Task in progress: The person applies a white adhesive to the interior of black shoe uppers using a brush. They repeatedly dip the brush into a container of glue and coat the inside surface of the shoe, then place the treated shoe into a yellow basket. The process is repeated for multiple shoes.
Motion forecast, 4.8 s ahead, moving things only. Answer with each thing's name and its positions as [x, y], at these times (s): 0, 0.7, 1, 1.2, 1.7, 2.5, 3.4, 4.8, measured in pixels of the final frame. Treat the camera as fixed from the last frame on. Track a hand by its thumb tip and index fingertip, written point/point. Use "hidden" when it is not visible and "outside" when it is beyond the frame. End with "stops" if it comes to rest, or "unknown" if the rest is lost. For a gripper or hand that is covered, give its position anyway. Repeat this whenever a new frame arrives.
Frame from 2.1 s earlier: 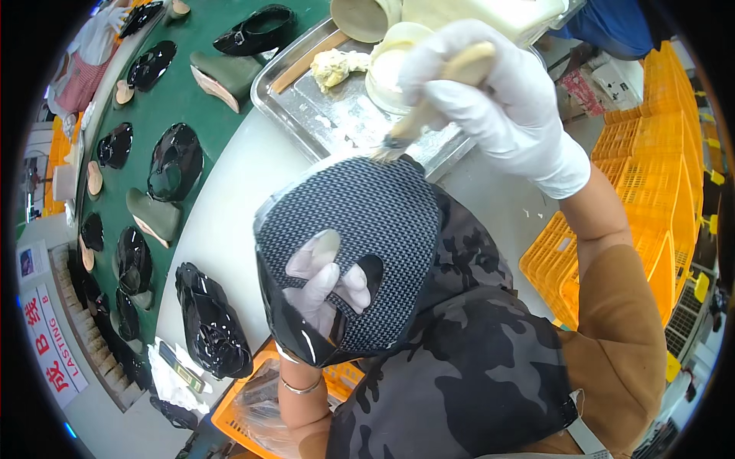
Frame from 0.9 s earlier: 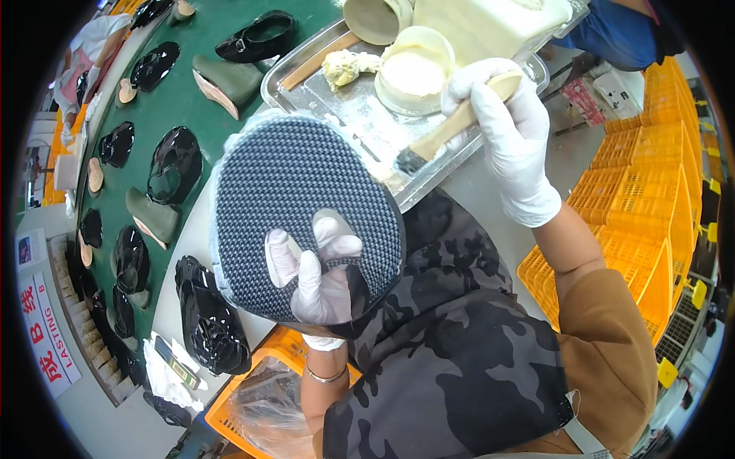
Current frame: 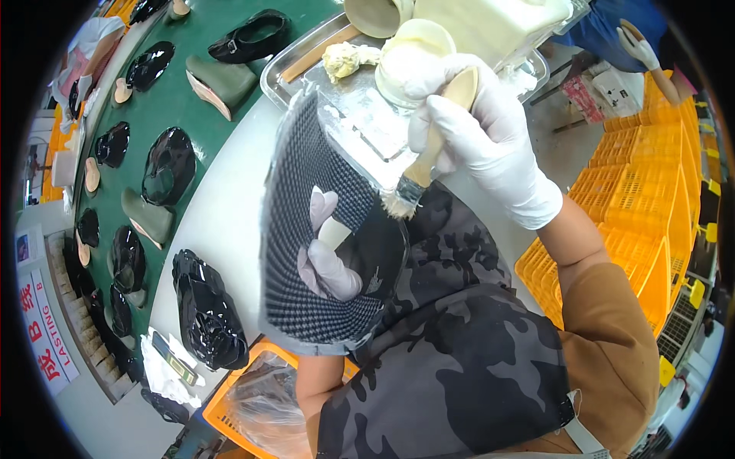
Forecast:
wooden glue brush: [432, 147] [433, 147] [482, 148] [481, 156] [479, 126] [499, 42] [551, 29] outside
glossy black shoe upper: [327, 229] [360, 195] [378, 193] [383, 193] [387, 184] [332, 173] [399, 155] [293, 124]
left hand: [315, 240]/[302, 208] [311, 218]/[310, 178] [330, 211]/[308, 177] [337, 208]/[315, 179] [323, 216]/[316, 175] [318, 199]/[295, 171] [355, 200]/[387, 172] [303, 194]/[279, 168]
right hand: [437, 93]/[423, 78] [421, 133]/[420, 120] [506, 116]/[461, 98] [477, 163]/[455, 117] [455, 142]/[453, 99] [535, 9]/outside [576, 22]/outside outside

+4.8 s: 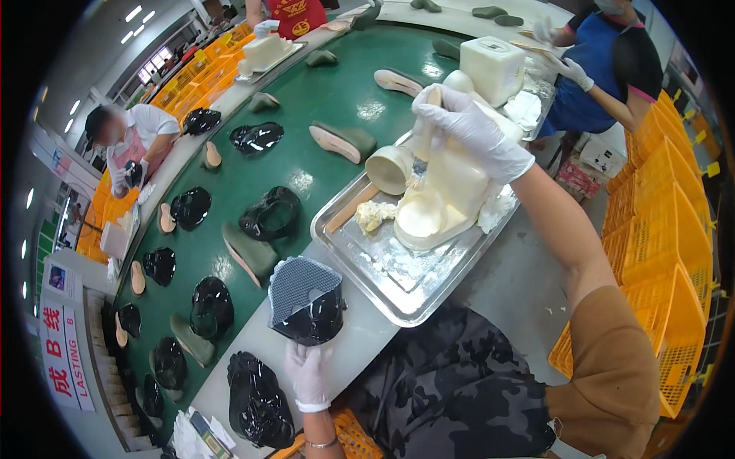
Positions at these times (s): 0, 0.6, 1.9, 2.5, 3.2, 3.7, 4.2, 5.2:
wooden glue brush: [426, 135] [444, 122] [443, 198] [455, 203] [464, 232] [460, 220] [476, 244] [433, 235]
glossy black shoe upper: [260, 399] [260, 399] [263, 387] [377, 340] [406, 339] [392, 341] [369, 343] [341, 334]
left hand: [317, 349]/[300, 328] [265, 431]/[242, 416] [272, 411]/[249, 396] [361, 347]/[357, 321] [389, 325]/[405, 310] [393, 333]/[385, 339] [371, 348]/[365, 347] [358, 354]/[326, 334]
right hand: [421, 107]/[415, 108] [440, 91]/[429, 90] [433, 211]/[429, 200] [453, 198]/[442, 195] [462, 243]/[452, 234] [465, 229]/[457, 224] [491, 225]/[473, 224] [461, 218]/[444, 208]

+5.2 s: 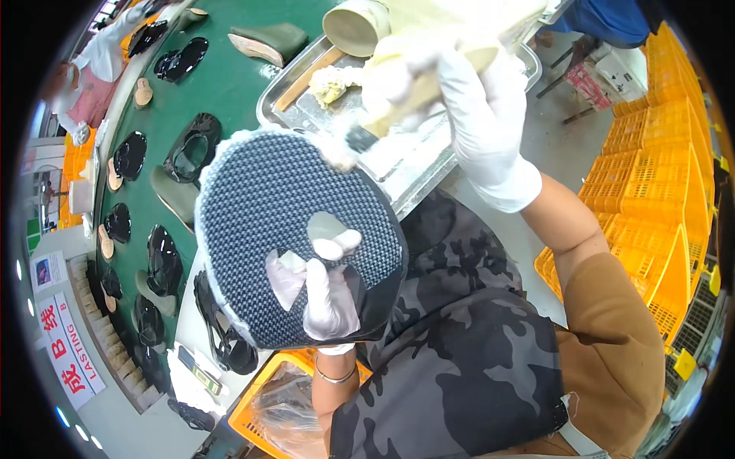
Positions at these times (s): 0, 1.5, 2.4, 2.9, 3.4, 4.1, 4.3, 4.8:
wooden glue brush: [411, 101] [424, 232] [437, 145] [440, 101] [454, 113] stops
glossy black shoe upper: [301, 239] [339, 286] [353, 252] [381, 236] [371, 245] [360, 270] [362, 268] [363, 274]
crumpled white rag: hidden [509, 82] [509, 82] [509, 82] [503, 85] [424, 210] [391, 207] [440, 204]
left hand: [316, 266]/[276, 242] [296, 272]/[275, 242] [335, 278]/[309, 248] [357, 260]/[352, 249] [347, 267]/[343, 255] [335, 293]/[354, 276] [339, 291]/[356, 272] [339, 297]/[352, 278]
right hand: [454, 61]/[423, 49] [430, 219]/[408, 196] [464, 132]/[455, 104] [457, 101]/[453, 82] [522, 78]/[528, 65] [442, 203]/[434, 180] [405, 222]/[399, 213] [454, 218]/[442, 208]

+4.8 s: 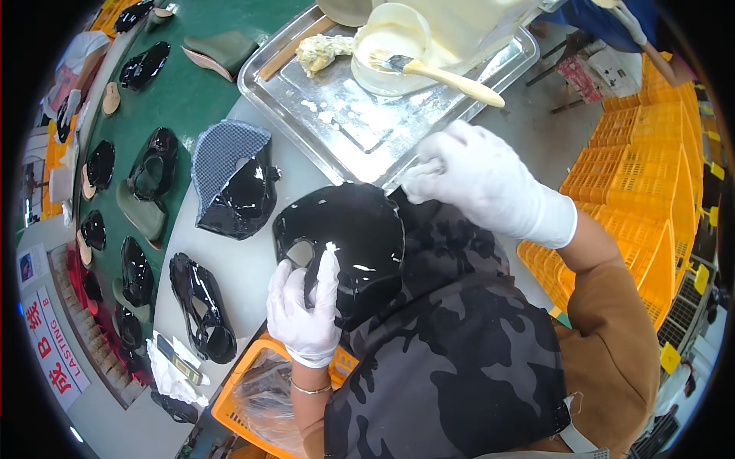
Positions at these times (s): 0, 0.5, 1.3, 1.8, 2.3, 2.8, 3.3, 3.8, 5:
glossy black shoe upper: [234, 179] [234, 179] [234, 179] [234, 179] [234, 179] [234, 179] [234, 179] [227, 183] outside
glossy black shoe upper: [340, 252] [186, 297] [215, 246] [120, 115] [213, 14] [213, 41] [191, 76] stops
crumpled white rag: [423, 178] [524, 49] [513, 59] [513, 59] hidden hidden hidden hidden hidden
left hand: [315, 278]/[328, 257] [201, 321]/[183, 309] [243, 258]/[205, 245] [177, 230]/[148, 224] [201, 205]/[190, 196] [203, 202]/[192, 193] [205, 203]/[193, 194] [208, 203]/[195, 194] [212, 200]/[196, 190]
right hand: [438, 192]/[425, 181] [537, 55]/[543, 43] [317, 252]/[294, 265] [219, 54]/[210, 77] outside [241, 35]/[241, 16] [307, 161]/[311, 168] [288, 124]/[279, 149] outside

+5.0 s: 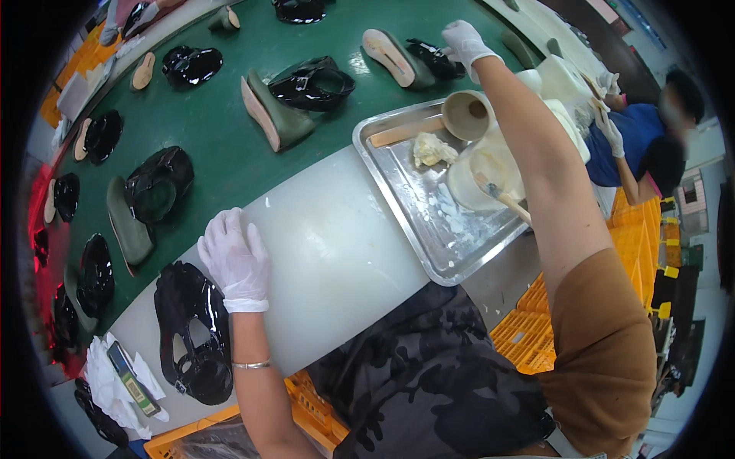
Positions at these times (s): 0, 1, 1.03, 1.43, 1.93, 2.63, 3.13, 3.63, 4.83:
glossy black shoe upper: [435, 59] [420, 79] stops
crumpled white rag: hidden [585, 188] [584, 186] [241, 191] [339, 215] [585, 224] [570, 239] [395, 296] hidden
left hand: [246, 231]/[232, 213] [242, 225]/[227, 206] [241, 226]/[227, 208] [241, 226]/[227, 204] [242, 228]/[229, 210] [231, 231]/[220, 211] [233, 239]/[221, 220] [240, 233]/[228, 214] [233, 386]/[217, 367]
right hand: [436, 34]/[435, 34] [573, 175]/[572, 170] [583, 174]/[582, 165] [256, 204]/[244, 193] [351, 225]/[343, 211] [586, 218]/[588, 216] [563, 236]/[578, 224] [410, 306]/[405, 292] [571, 200]/[574, 184]

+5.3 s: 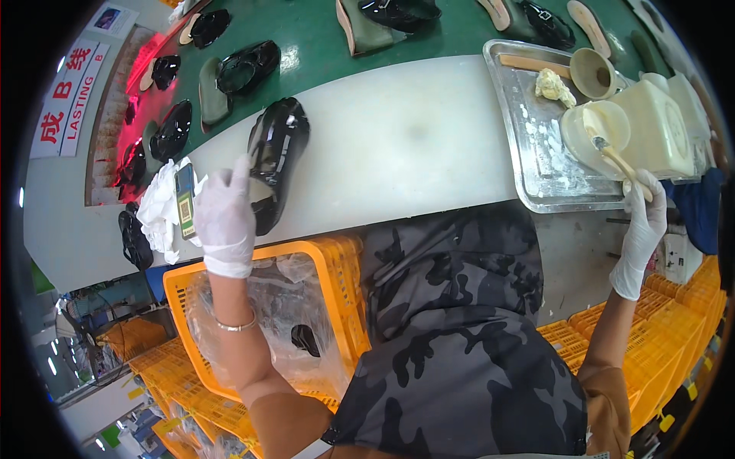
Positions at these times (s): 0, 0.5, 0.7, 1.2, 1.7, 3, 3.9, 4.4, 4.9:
wooden glue brush: [618, 163] [641, 158] [645, 154] [641, 152] [637, 173] [649, 162] [659, 169] [663, 161] [661, 175]
glossy black shoe upper: [271, 163] [195, 167] [238, 131] [442, 164] [520, 219] [518, 225] [519, 204] [523, 185] [527, 151]
left hand: [234, 189]/[246, 160] [192, 200]/[171, 167] [236, 174]/[222, 148] [417, 170]/[431, 141] [510, 184]/[529, 186] [511, 214]/[512, 199] [513, 210]/[502, 182] [516, 214]/[502, 192] [526, 185]/[497, 126]
right hand: [635, 186]/[642, 170] [632, 169]/[636, 154] [627, 158]/[634, 144] [628, 150]/[625, 142] [645, 183]/[637, 157] [646, 157]/[643, 142] [664, 169]/[652, 154] [669, 162]/[661, 149] [672, 177]/[659, 164]

